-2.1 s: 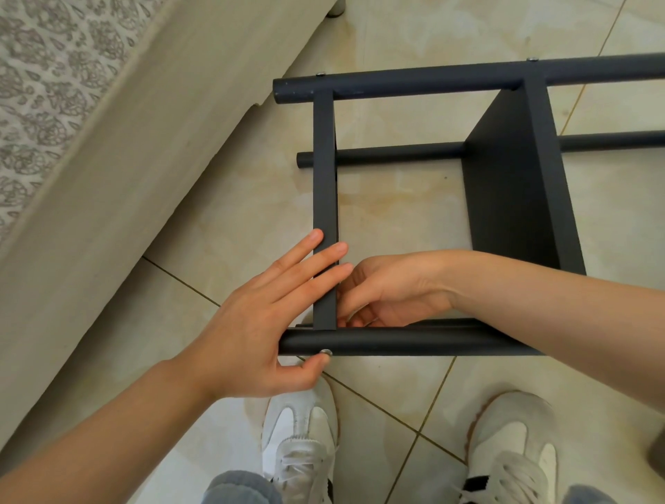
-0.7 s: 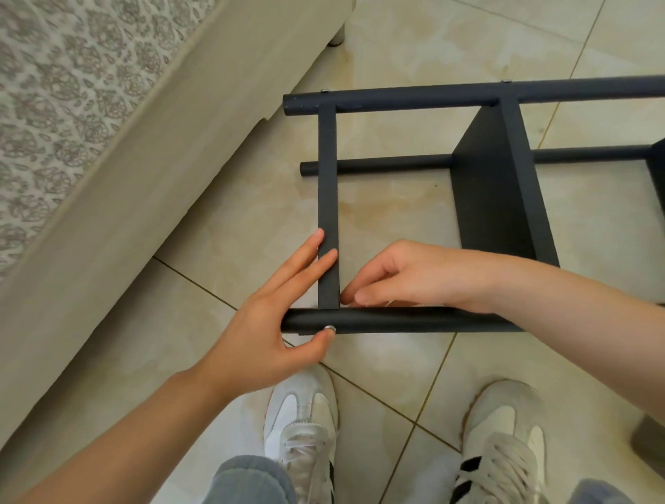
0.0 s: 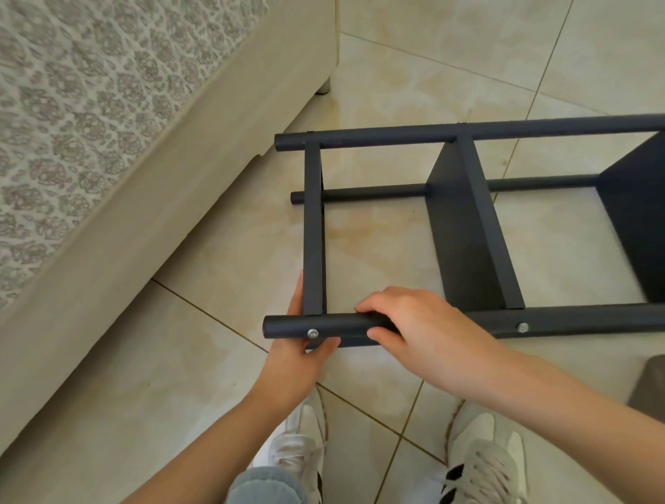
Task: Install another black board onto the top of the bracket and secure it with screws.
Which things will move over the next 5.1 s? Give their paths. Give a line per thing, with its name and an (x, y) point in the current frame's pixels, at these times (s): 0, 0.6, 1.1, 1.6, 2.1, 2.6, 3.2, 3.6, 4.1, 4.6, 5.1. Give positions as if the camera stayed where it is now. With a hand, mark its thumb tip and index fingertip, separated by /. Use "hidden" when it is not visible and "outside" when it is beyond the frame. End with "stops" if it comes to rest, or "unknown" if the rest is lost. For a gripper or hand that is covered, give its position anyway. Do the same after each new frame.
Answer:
black three-tier shelf rack: (473, 234) (496, 210) (655, 80) outside hidden hidden hidden hidden hidden hidden hidden
left hand: (331, 336)/(308, 292) (322, 308)/(300, 246) (339, 126)/outside unknown
right hand: (363, 324)/(349, 310) (379, 293)/(359, 279) (465, 142)/(431, 81) unknown

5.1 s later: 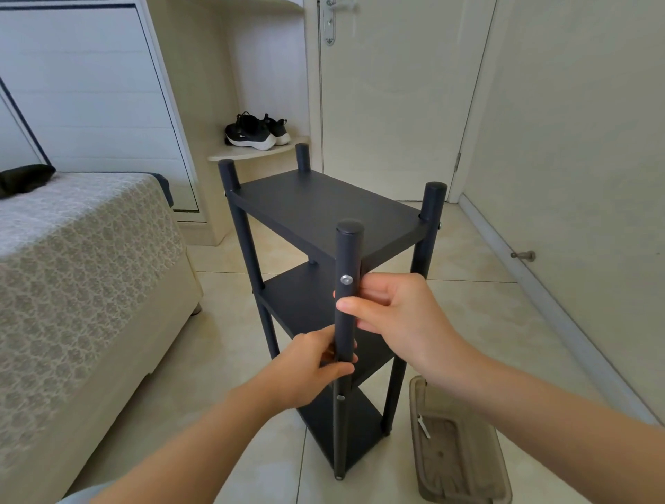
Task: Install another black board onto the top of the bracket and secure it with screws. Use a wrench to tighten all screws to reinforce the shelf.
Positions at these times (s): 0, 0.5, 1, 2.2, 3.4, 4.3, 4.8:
black three-tier shelf rack: (322, 312) (340, 314) (327, 300) (327, 323) (338, 314) stops
left hand: (352, 362)/(356, 345) (311, 339)/(312, 319) (347, 335)/(345, 325) (379, 281)/(383, 272) (361, 273)/(356, 245) (369, 277)/(366, 255) (361, 274)/(360, 254)
right hand: (340, 299)/(337, 293) (359, 277)/(354, 271) (397, 266)/(393, 242) (363, 214)/(368, 186) (426, 376)/(430, 384) (415, 482)/(414, 493) (422, 453)/(423, 461)

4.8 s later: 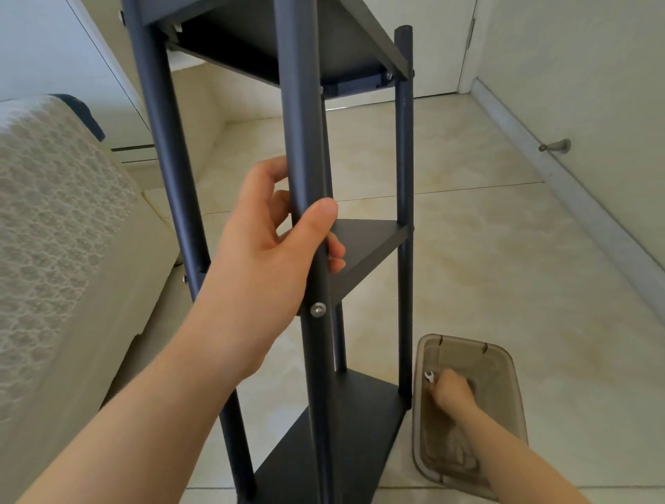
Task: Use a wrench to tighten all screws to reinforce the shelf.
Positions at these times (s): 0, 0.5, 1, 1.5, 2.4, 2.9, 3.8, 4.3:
black three-tier shelf rack: (312, 265) (306, 267) (293, 267) (288, 281) (278, 264) (261, 269) (244, 277) (240, 284)
small silver wrench: (432, 380) (420, 373) (439, 374) (380, 195) (244, 95) (199, 81) (170, 90) (163, 94)
left hand: (327, 199)/(320, 164) (311, 205)/(302, 171) (309, 206)/(293, 166) (273, 182)/(276, 198) (182, 146)/(206, 160) (163, 160)/(180, 166) (145, 185)/(145, 204) (152, 204)/(143, 198)
right hand: (434, 382)/(436, 389) (438, 388)/(433, 393) (453, 360)/(454, 351) (405, 217)/(383, 207) (257, 96)/(237, 103) (206, 94)/(194, 111) (167, 104)/(163, 114) (158, 115)/(141, 117)

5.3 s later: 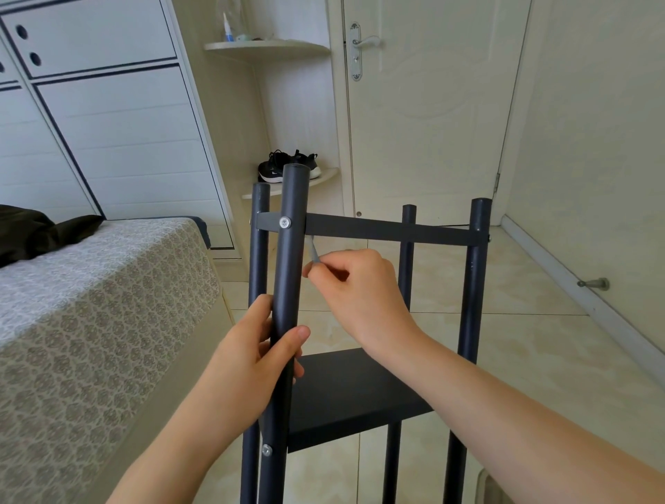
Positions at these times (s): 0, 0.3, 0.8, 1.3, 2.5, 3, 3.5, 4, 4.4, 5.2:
black three-tier shelf rack: (343, 395) (343, 396) (342, 396) (341, 397) (354, 396) (357, 392) (357, 395) (355, 395) (359, 393) (360, 392)
small silver wrench: (314, 253) (314, 248) (309, 248) (307, 244) (323, 251) (320, 245) (313, 242) (311, 244) (329, 251) (324, 244)
left hand: (303, 328)/(298, 318) (305, 327)/(298, 318) (308, 330)/(297, 321) (303, 329)/(295, 317) (312, 327)/(306, 314) (317, 329)/(308, 312) (317, 333)/(307, 314) (314, 330)/(307, 312) (312, 330)/(307, 311) (315, 329)/(309, 306)
right hand: (312, 264)/(306, 282) (310, 257)/(307, 285) (306, 254)/(299, 280) (297, 248)/(300, 273) (316, 261)/(324, 296) (314, 255)/(316, 283) (308, 249)/(303, 273) (307, 252)/(302, 277) (321, 265)/(317, 289) (315, 251)/(320, 278)

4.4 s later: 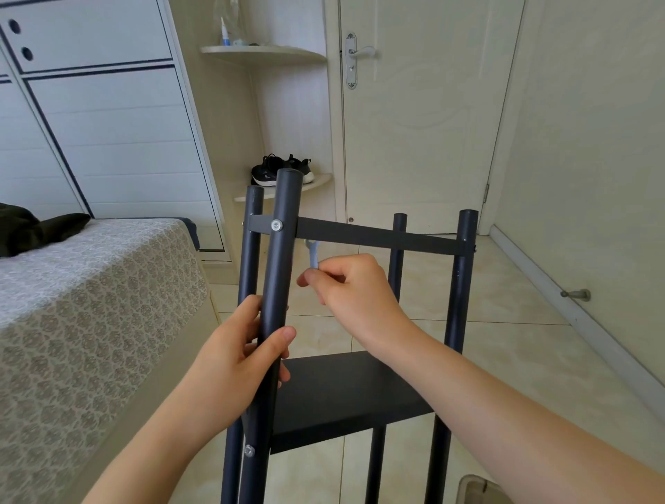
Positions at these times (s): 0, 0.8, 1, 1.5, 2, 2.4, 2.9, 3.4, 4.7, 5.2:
black three-tier shelf rack: (338, 398) (339, 397) (338, 398) (335, 398) (336, 397) (341, 394) (339, 402) (343, 397) (296, 397) (303, 397)
small silver wrench: (314, 257) (308, 249) (304, 248) (306, 247) (308, 246) (346, 279) (383, 297) (423, 284) (391, 308) (383, 307)
left hand: (293, 334)/(290, 315) (296, 334)/(292, 311) (295, 336)/(291, 315) (296, 333)/(293, 310) (300, 327)/(297, 306) (302, 325)/(298, 304) (294, 330)/(289, 304) (297, 323)/(291, 298) (209, 321)/(205, 313) (206, 320)/(202, 309)
right hand: (306, 270)/(300, 294) (299, 256)/(302, 283) (295, 254)/(298, 284) (294, 248)/(291, 275) (302, 252)/(301, 277) (343, 293)/(335, 307) (381, 307)/(370, 323) (414, 300)/(409, 310) (387, 328)/(380, 336) (379, 322)/(366, 327)

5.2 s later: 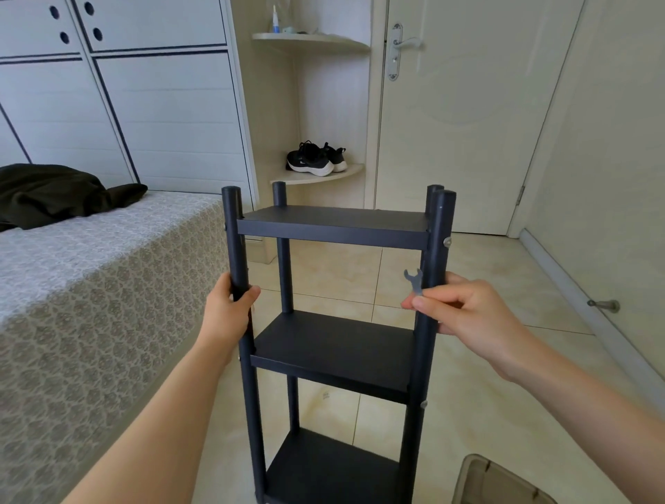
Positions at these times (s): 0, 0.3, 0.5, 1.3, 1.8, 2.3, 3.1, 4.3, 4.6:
black three-tier shelf rack: (338, 355) (348, 359) (342, 359) (324, 360) (342, 366) (345, 371) (355, 385) (350, 379) (352, 379)
small silver wrench: (416, 285) (419, 279) (408, 280) (351, 259) (340, 265) (372, 232) (357, 235) (344, 231) (341, 232)
left hand: (255, 285)/(253, 276) (264, 288)/(255, 278) (269, 302)/(231, 265) (382, 318)/(387, 314) (377, 326)/(387, 319) (346, 280)/(355, 283) (346, 280)/(350, 282) (327, 274)/(329, 272) (328, 272)/(334, 274)
right hand: (411, 297)/(399, 300) (415, 291)/(401, 292) (403, 292)/(390, 291) (346, 272)/(334, 264) (342, 274)/(333, 267) (365, 250)/(347, 256) (357, 250)/(338, 259) (341, 237)/(330, 252) (336, 238)/(329, 261)

